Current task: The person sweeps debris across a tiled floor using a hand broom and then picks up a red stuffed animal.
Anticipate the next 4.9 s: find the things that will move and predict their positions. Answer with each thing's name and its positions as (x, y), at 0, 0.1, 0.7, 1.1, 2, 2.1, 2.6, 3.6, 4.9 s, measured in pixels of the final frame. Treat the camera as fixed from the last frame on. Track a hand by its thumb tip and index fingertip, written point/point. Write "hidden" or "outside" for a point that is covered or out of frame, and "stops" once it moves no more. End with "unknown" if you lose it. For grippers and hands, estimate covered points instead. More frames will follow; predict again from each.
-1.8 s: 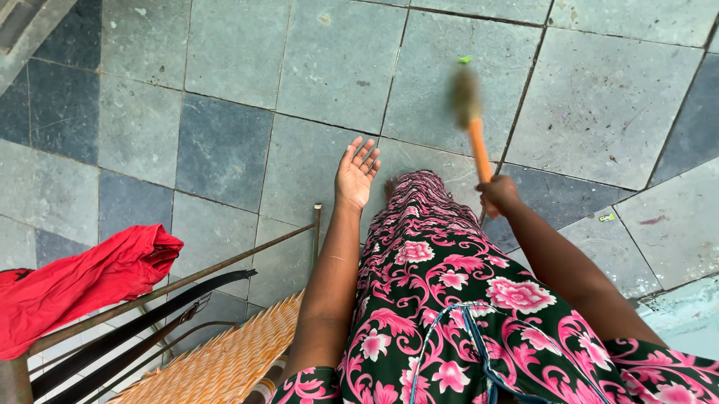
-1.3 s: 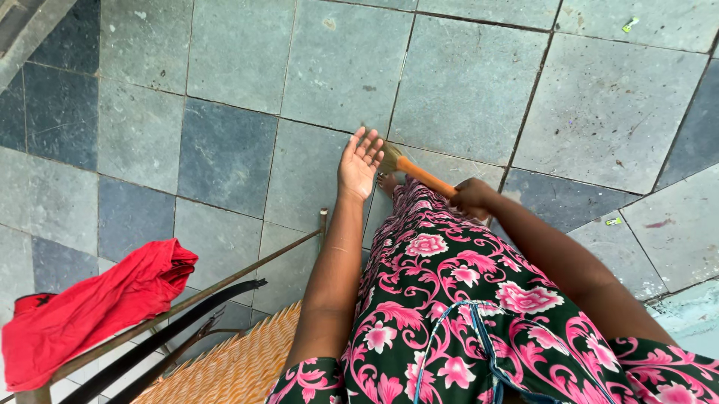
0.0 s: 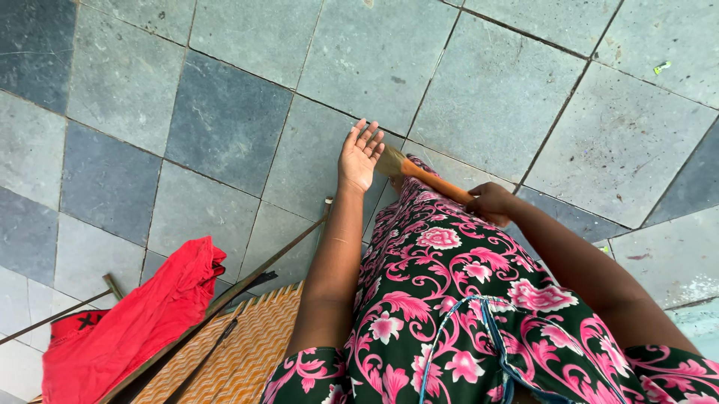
grass broom with orange handle: (425, 177) (433, 165) (416, 155) (492, 109) (454, 61) (454, 67) (478, 32) (536, 18) outside
left hand: (353, 130)/(364, 120) (350, 125)/(362, 116) (352, 121)/(363, 112) (349, 115)/(361, 106) (356, 88)/(366, 79) (357, 83)/(366, 75) (370, 72)/(379, 65) (387, 25)/(398, 21) outside
right hand: (466, 208)/(467, 192) (476, 199)/(474, 195) (461, 200)/(466, 184) (484, 169)/(488, 172) (474, 126)/(476, 125) (483, 120)/(482, 117) (481, 94)/(480, 100) (538, 44)/(528, 52) outside

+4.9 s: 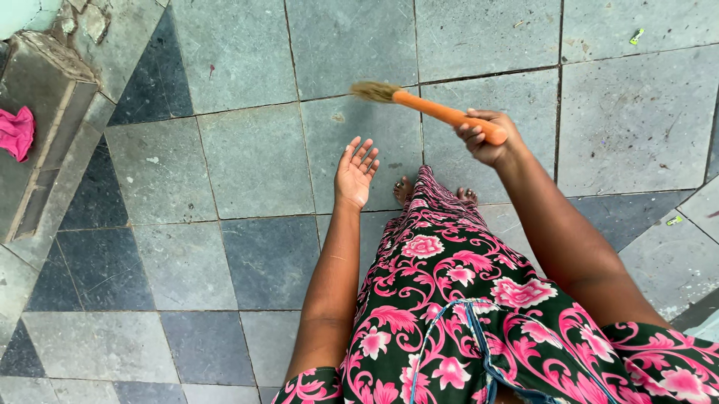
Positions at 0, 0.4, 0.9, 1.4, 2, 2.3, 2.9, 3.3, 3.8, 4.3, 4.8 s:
grass broom with orange handle: (425, 107) (529, 80) (467, 101) (444, 113) (531, 110) (445, 163) (487, 165) (556, 181) (499, 208) (513, 194) (576, 190)
left hand: (348, 148)/(359, 137) (344, 148)/(354, 140) (346, 134)/(357, 125) (360, 135)/(372, 126) (372, 136)/(384, 129) (387, 134)/(399, 126) (416, 162)/(426, 153) (430, 186)/(438, 176) (437, 192)/(445, 181) (441, 191)/(449, 182) (444, 193)/(452, 182)
right hand: (471, 111)/(459, 120) (498, 108)/(497, 111) (504, 110)/(497, 113) (458, 166)/(457, 167) (505, 177)/(508, 175) (476, 221)/(481, 204) (505, 235)/(507, 225) (544, 243)/(548, 241) (538, 265)/(541, 258) (534, 266)/(536, 250) (560, 259)/(565, 257)

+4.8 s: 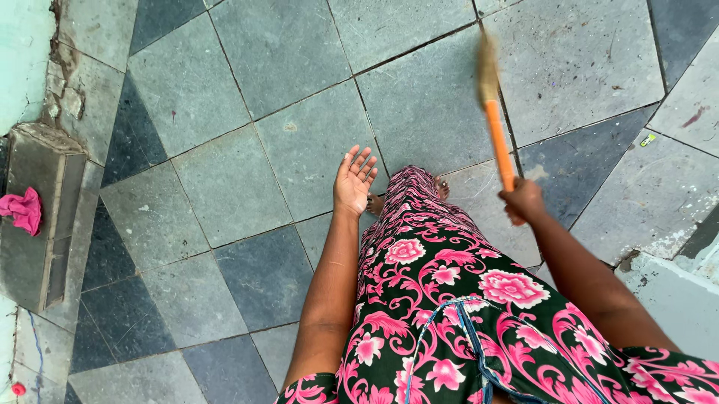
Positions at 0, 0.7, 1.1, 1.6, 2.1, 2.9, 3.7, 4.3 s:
grass broom with orange handle: (495, 126) (511, 125) (436, 177) (449, 119) (463, 125) (462, 147) (470, 184) (505, 191)
left hand: (347, 156)/(357, 146) (348, 153)/(358, 143) (356, 147)/(367, 138) (350, 158)/(361, 149) (330, 182)/(341, 172) (355, 186)/(366, 181) (402, 187)/(412, 183) (409, 181)/(431, 180)
right hand: (499, 197)/(506, 195) (507, 193)/(514, 190) (485, 228)/(486, 213) (460, 180)/(464, 178) (460, 175)/(467, 178) (454, 212)/(461, 208) (475, 270)/(485, 264) (504, 261)/(520, 248)

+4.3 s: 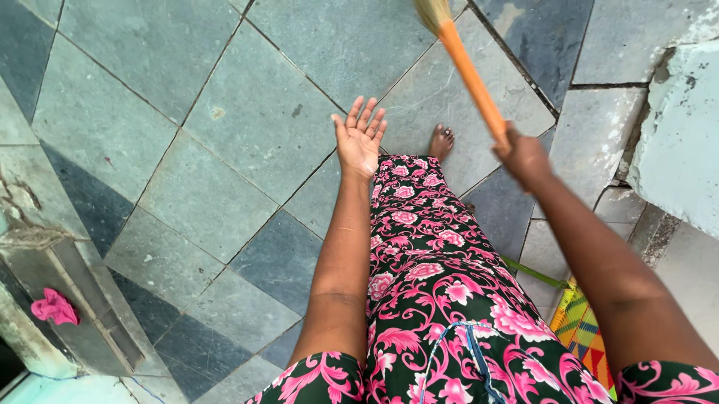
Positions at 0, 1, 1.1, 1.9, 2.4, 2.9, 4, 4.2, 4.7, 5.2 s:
grass broom with orange handle: (462, 63) (456, 113) (482, 88) (529, 67) (530, 55) (528, 60) (495, 13) outside outside outside
left hand: (333, 115)/(361, 98) (352, 114)/(381, 98) (354, 110)/(384, 95) (368, 117)/(397, 102) (370, 117)/(399, 101) (373, 111)/(401, 95) (356, 65)/(390, 50) (345, 50)/(380, 35) (328, 41)/(364, 27) (319, 40)/(355, 25)
right hand: (494, 149)/(509, 124) (528, 181)/(533, 155) (544, 167)/(551, 139) (584, 163)/(591, 130) (584, 151)/(595, 116) (581, 159)/(592, 128) (551, 106)/(558, 72) (539, 87)/(551, 52) (516, 67)/(529, 30) (491, 48)/(505, 12)

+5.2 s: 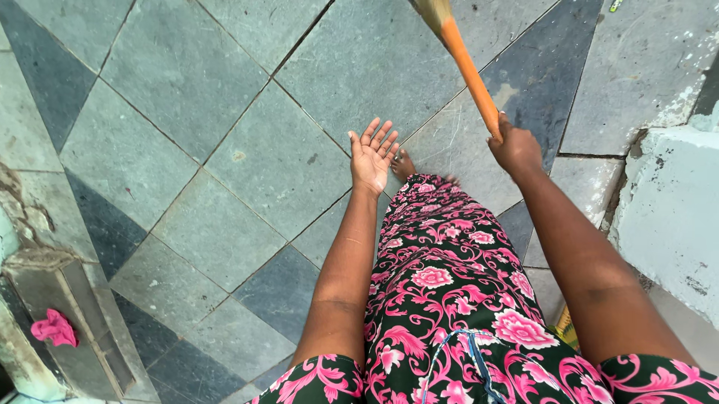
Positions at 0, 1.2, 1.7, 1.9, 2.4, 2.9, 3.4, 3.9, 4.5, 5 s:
grass broom with orange handle: (462, 58) (466, 41) (475, 44) (467, 48) (469, 34) (463, 31) (436, 43) (355, 71) (360, 85) (424, 49)
left hand: (349, 132)/(379, 120) (349, 148)/(376, 131) (359, 145)/(384, 129) (366, 143)/(392, 127) (365, 146)/(389, 129) (362, 142)/(387, 124) (356, 143)/(380, 126) (349, 159)/(372, 141) (347, 160)/(370, 142) (347, 165)/(369, 146)
right hand: (490, 142)/(502, 114) (500, 123)/(512, 91) (511, 119)/(519, 92) (493, 127)/(506, 97) (495, 103)/(506, 72) (486, 94)/(497, 65) (464, 73)/(463, 78) (413, 81)/(414, 89) (409, 134)/(407, 126) (437, 111)/(439, 107)

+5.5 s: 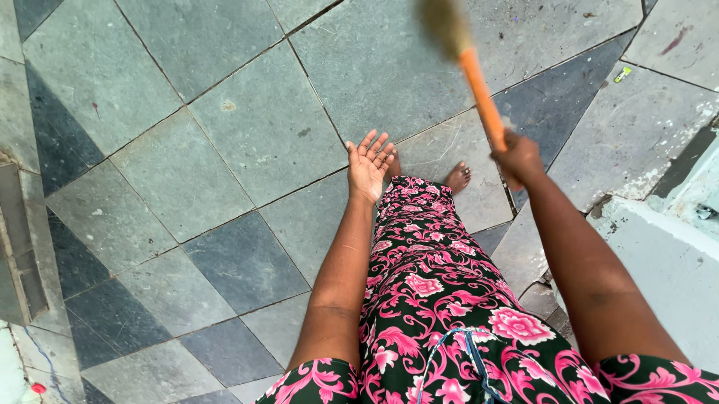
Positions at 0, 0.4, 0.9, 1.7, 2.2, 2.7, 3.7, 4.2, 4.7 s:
grass broom with orange handle: (473, 74) (440, 102) (507, 91) (516, 129) (518, 128) (513, 129) (524, 120) (522, 144) (547, 157)
left hand: (347, 143)/(375, 132) (367, 141)/(394, 131) (375, 140)/(403, 130) (408, 155)/(434, 143) (417, 158)/(443, 148) (415, 152)/(442, 140) (384, 156)/(413, 143) (383, 154)/(413, 140) (395, 149)/(425, 136)
right hand: (491, 160)/(502, 137) (482, 183)/(492, 150) (516, 187)/(532, 162) (548, 213)/(549, 182) (546, 209)/(552, 178) (540, 210)/(547, 181) (545, 214)/(562, 181) (549, 240)/(558, 214) (569, 260)/(583, 225)

